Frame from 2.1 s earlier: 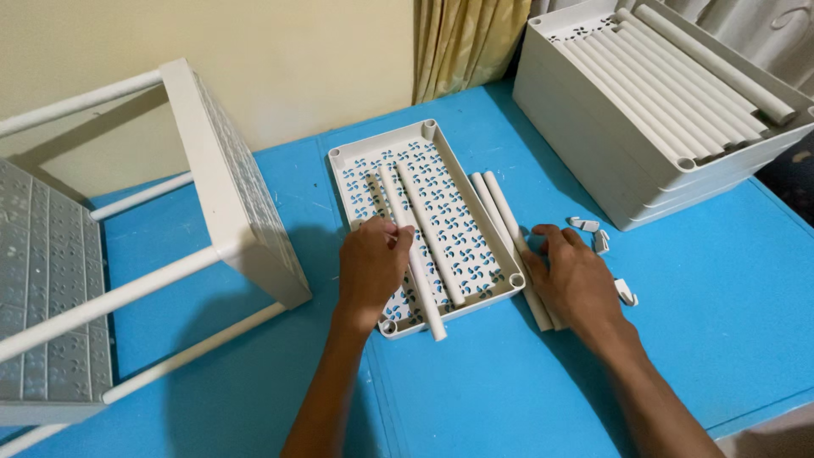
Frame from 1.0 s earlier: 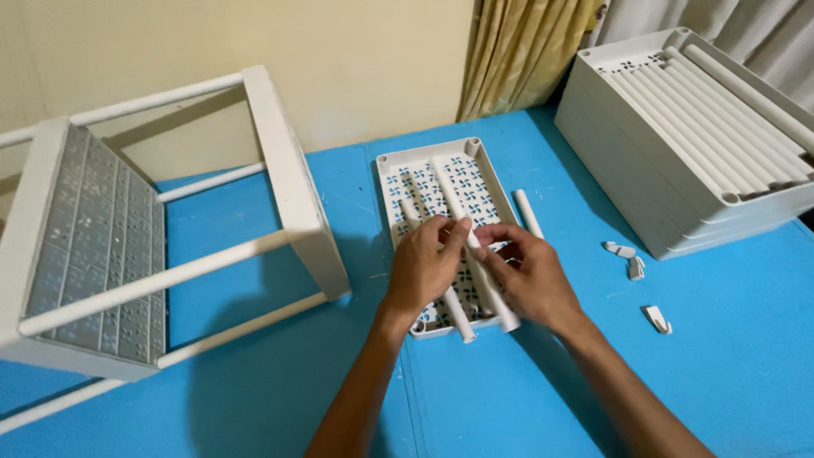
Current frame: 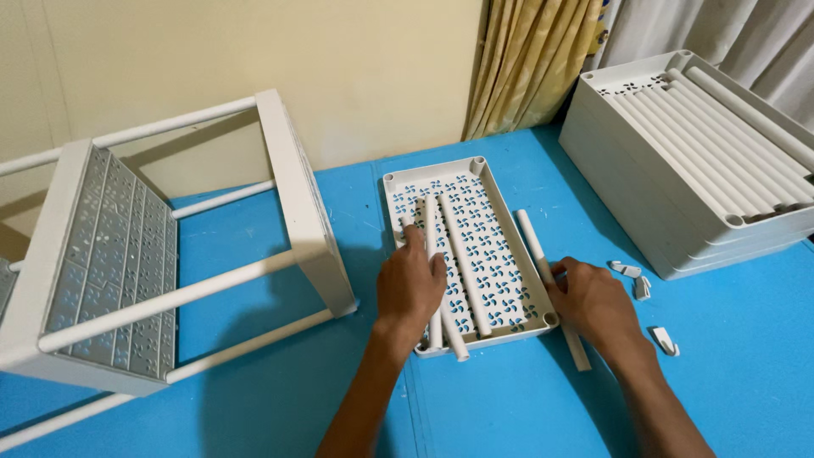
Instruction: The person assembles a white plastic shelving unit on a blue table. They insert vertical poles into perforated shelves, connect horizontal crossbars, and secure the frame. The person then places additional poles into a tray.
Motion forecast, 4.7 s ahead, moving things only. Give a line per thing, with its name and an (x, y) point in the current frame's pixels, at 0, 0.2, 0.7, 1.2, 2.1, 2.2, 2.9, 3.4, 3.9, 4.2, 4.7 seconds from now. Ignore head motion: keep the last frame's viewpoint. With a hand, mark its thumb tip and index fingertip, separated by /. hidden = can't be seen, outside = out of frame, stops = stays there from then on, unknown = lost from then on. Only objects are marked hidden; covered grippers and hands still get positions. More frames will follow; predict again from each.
white perforated tray: (468, 254) (468, 254) (468, 254) (468, 254) (468, 254) (468, 254) (486, 252) (518, 237) (536, 239) (538, 236) (554, 233)
white plastic pole: (440, 303) (446, 298) (448, 291) (445, 273) (440, 273) (440, 274) (515, 248) stops
white plastic pole: (432, 261) (438, 267) (436, 266) (434, 288) (427, 277) (427, 277) (502, 252) stops
white plastic pole: (551, 285) (564, 265) (515, 263) (486, 258) (474, 255) (474, 256) (575, 233) stops
left hand: (441, 255)/(421, 235) (445, 260)/(428, 243) (443, 248)/(429, 244) (437, 253)/(421, 253) (438, 258)/(422, 258) (435, 254)/(420, 250) (438, 256)/(412, 241) (473, 273)/(453, 243) (482, 267)/(463, 237) (486, 268)/(470, 237) (506, 265)/(483, 232)
right hand: (545, 287)/(553, 275) (563, 270)/(571, 261) (520, 270)/(507, 259) (495, 291)/(486, 262) (475, 297)/(479, 273) (483, 292)/(489, 268) (548, 277)/(560, 247) (567, 267)/(597, 231) (636, 294)/(631, 282) (649, 343)/(655, 306) (681, 344)/(678, 326)

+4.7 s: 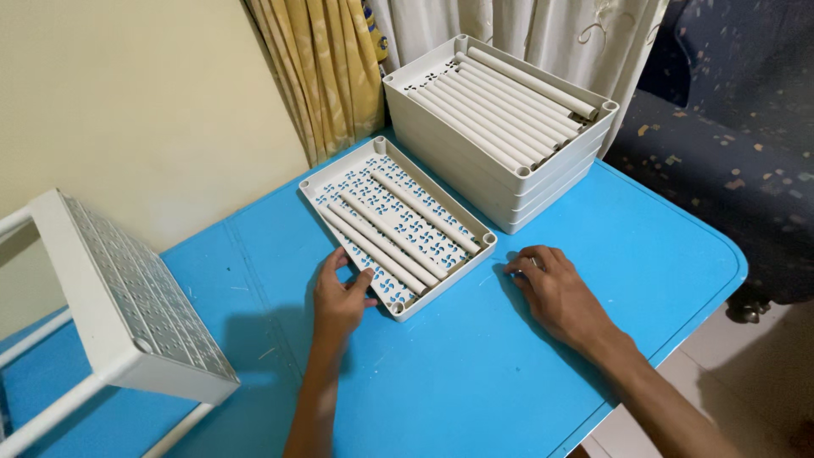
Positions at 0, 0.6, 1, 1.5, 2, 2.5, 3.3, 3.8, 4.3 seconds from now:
white plastic shelving unit: (95, 337) (95, 337) (95, 337) (95, 337) outside outside outside outside outside
left hand: (369, 271)/(342, 248) (376, 269)/(353, 244) (346, 305)/(307, 273) (120, 450)/(102, 427) outside (53, 405)/(24, 454) (9, 434)/outside (49, 437)/outside (76, 437)/(23, 430)
right hand: (517, 283)/(512, 269) (509, 277)/(522, 258) (434, 307)/(444, 280) (248, 399)/(241, 354) (54, 454)/(30, 334) (116, 413)/(69, 334) (93, 410)/(39, 326) (116, 419)/(76, 331) (108, 406)/(79, 324)

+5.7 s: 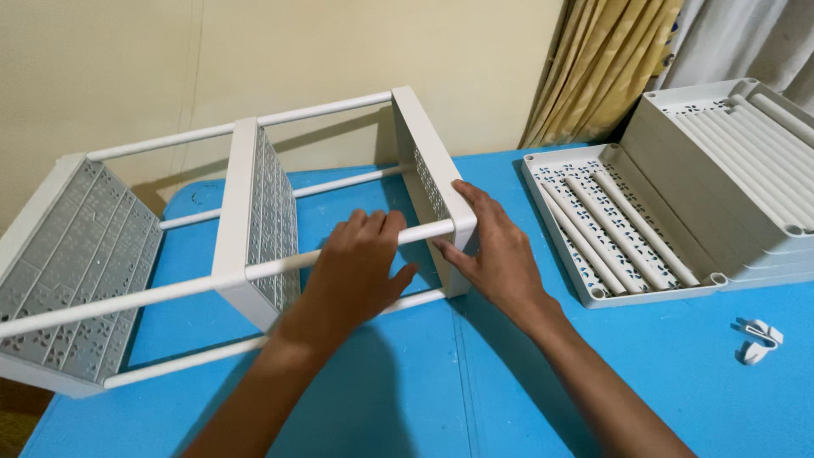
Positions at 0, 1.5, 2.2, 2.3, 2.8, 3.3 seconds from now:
left hand: (412, 273)/(397, 233) (276, 283)/(260, 249) (282, 284)/(261, 250) (283, 286)/(262, 250) (287, 290)/(248, 246) (292, 288)/(251, 245)
right hand: (438, 246)/(462, 180) (305, 283)/(329, 273) (298, 294)/(322, 284) (302, 287)/(312, 269) (297, 288)/(315, 278) (307, 289)/(335, 285)

